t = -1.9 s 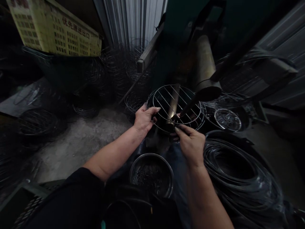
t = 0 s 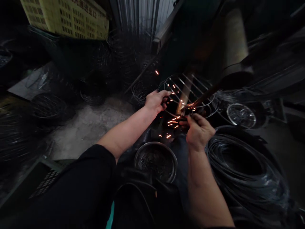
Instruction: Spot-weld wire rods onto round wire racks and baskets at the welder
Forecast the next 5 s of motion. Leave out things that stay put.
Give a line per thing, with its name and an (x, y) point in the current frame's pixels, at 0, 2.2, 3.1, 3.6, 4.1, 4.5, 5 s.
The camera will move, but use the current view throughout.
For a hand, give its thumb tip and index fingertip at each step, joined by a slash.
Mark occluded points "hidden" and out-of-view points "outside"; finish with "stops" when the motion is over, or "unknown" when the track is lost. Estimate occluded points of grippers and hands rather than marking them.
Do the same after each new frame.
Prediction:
round wire rack: (190, 97) (180, 97) (181, 97) (182, 97) (183, 93) (186, 93) (187, 93)
left hand: (172, 93)/(164, 93) (164, 93)/(154, 90) unknown
right hand: (187, 115)/(189, 116) (152, 157)/(151, 156) (191, 164)/(199, 161) (189, 136)/(189, 133) (183, 115)/(184, 117) (186, 113)/(186, 113) (186, 114)/(188, 115)

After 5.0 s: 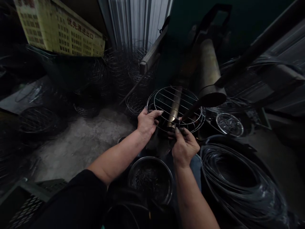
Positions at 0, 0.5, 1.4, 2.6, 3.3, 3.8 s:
left hand: (163, 112)/(153, 110) (162, 110)/(154, 108) (163, 110)/(152, 109) (163, 102)/(155, 99) (162, 110)/(151, 109) (163, 109)/(153, 108)
right hand: (176, 128)/(178, 129) (176, 128)/(179, 129) (178, 127)/(181, 127) (177, 129)/(178, 127) (173, 133)/(172, 130) (176, 128)/(176, 127)

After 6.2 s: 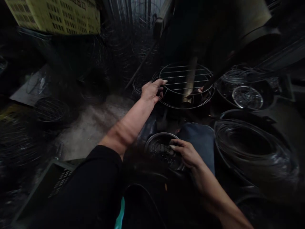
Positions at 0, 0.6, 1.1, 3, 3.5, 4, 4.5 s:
round wire rack: (184, 85) (193, 85) (193, 78) hidden (192, 83) (194, 82) (189, 79)
left hand: (167, 79)/(158, 81) (177, 84)/(166, 85) (179, 81)/(167, 81) unknown
right hand: (170, 145)/(169, 143) (197, 114)/(195, 112) (194, 100)/(193, 101) (161, 148)/(160, 149) (164, 153)/(160, 151) (199, 103)/(197, 101) (196, 99)/(197, 99)

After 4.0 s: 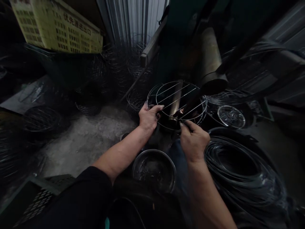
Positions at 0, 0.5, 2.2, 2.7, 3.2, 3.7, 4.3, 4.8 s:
round wire rack: (176, 104) (173, 101) (164, 107) (162, 109) (160, 109) (161, 110) (160, 107) (160, 107)
left hand: (164, 106)/(155, 105) (160, 102)/(152, 102) (149, 102)/(141, 100) (141, 105)/(137, 107) (140, 99)/(133, 93) (139, 98)/(136, 97) (140, 101)/(137, 105) (134, 104)/(136, 107)
right hand: (182, 123)/(181, 121) (179, 120)/(181, 120) (161, 168)/(157, 163) unknown

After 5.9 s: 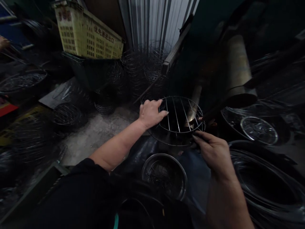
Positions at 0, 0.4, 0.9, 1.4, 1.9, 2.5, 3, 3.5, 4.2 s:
round wire rack: (176, 119) (178, 118) (183, 111) (188, 107) (188, 109) (187, 109) (189, 105) (193, 107) (193, 109)
left hand: (171, 112)/(165, 106) (180, 116)/(172, 106) (184, 109)/(178, 99) (188, 104)/(184, 97) (190, 105)/(187, 100) (191, 105)/(187, 97) (192, 105)/(188, 96) (196, 106)/(190, 96) (196, 106)/(192, 101)
right hand: (192, 135)/(191, 133) (187, 131)/(188, 129) (193, 131)/(192, 130) (198, 126)/(199, 126) (201, 124)/(200, 124) (207, 141)/(209, 137) (192, 124)/(190, 122) (196, 128)/(196, 127) (198, 127)/(197, 127)

